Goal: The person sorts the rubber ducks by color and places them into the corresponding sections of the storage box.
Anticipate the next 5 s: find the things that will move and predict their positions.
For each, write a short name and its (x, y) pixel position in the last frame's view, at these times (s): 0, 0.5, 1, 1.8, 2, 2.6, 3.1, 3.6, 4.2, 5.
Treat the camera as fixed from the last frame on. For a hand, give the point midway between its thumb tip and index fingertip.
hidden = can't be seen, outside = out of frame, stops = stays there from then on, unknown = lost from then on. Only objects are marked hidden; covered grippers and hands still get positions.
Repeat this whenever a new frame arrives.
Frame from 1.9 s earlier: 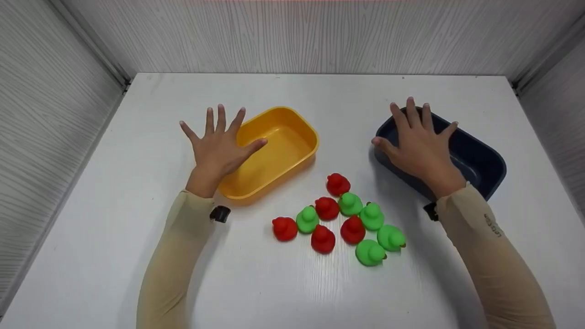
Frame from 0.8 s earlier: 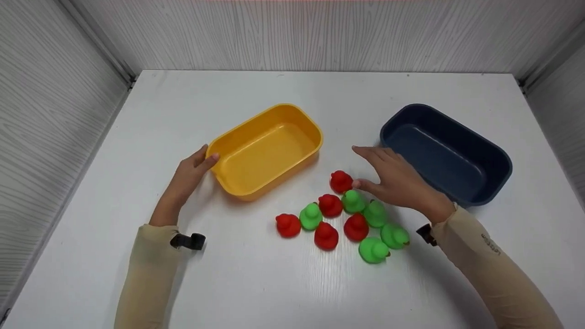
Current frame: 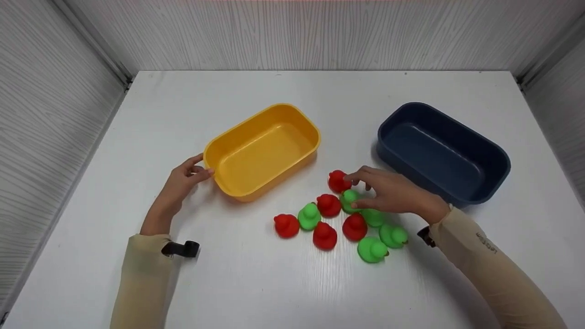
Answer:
green rubber duck: (351, 201) (350, 201) (350, 201) (362, 177) (357, 166) (325, 134) (287, 132) (262, 143) (263, 167) (254, 182)
right hand: (344, 191) (346, 195) (347, 194) (359, 170) (355, 158) (322, 126) (283, 123) (259, 134) (257, 158) (252, 174)

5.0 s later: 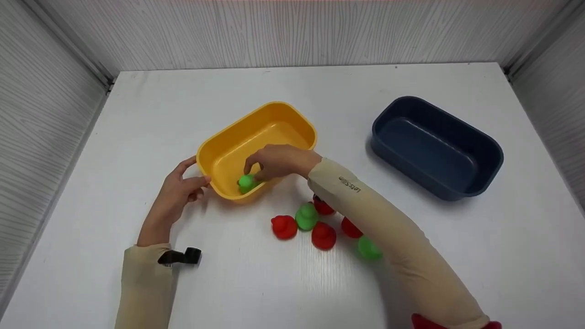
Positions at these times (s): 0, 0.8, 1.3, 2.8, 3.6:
green rubber duck: (307, 217) (307, 217) (307, 217) (307, 216) (300, 195)
right hand: (245, 176) (252, 170) (283, 198) (304, 206) (299, 187)

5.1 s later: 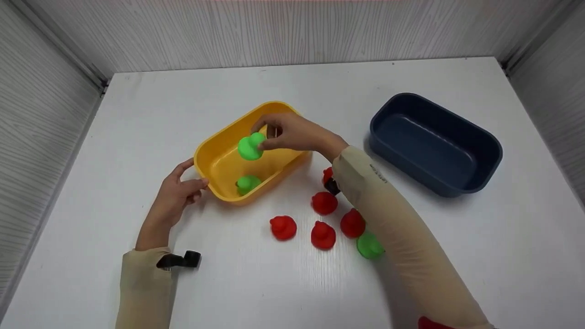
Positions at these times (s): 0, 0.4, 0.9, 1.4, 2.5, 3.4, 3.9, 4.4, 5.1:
green rubber duck: (251, 146) (256, 158) (266, 168) stops
right hand: (253, 138) (256, 150) (264, 161) (264, 160) (294, 170) (352, 187) (366, 200) stops

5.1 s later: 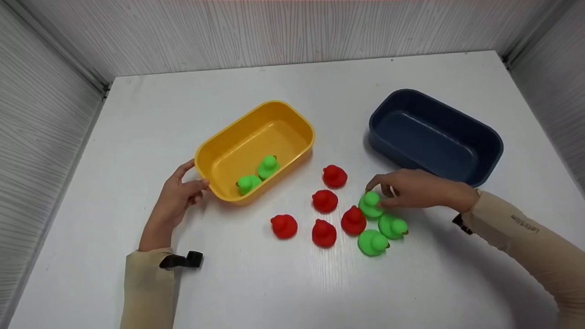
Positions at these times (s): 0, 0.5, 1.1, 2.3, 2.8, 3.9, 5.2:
green rubber duck: (371, 204) (362, 185) (333, 148) (295, 132) (291, 141) (290, 151) (291, 151)
right hand: (369, 196) (362, 177) (336, 139) (295, 124) (288, 132) (288, 140) (326, 159)

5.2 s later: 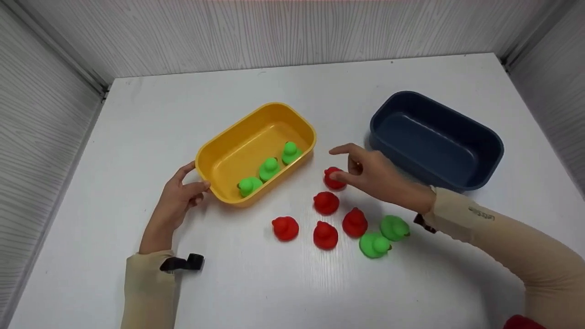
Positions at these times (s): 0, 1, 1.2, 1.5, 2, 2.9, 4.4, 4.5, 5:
green rubber duck: (395, 228) (395, 228) (395, 228) (394, 227) (394, 228) (406, 180) (344, 126) (337, 125) (307, 127)
right hand: (327, 161) (396, 209) (395, 217) (396, 225) (397, 226) (412, 182) (348, 124) (341, 122) (310, 122)

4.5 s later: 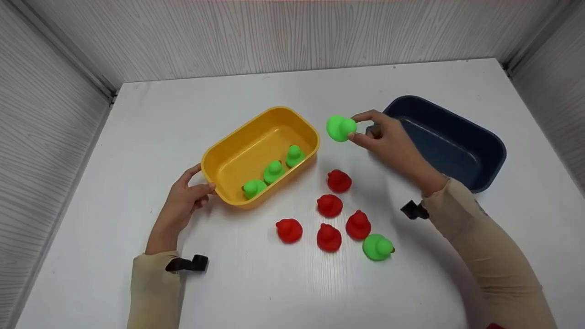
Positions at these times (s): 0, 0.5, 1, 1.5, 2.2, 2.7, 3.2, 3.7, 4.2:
green rubber duck: (341, 128) (311, 130) (297, 134) (298, 135) (295, 138) stops
right hand: (345, 125) (314, 125) (300, 129) (300, 129) (297, 132) (296, 134) (300, 132) (308, 133) (331, 172)

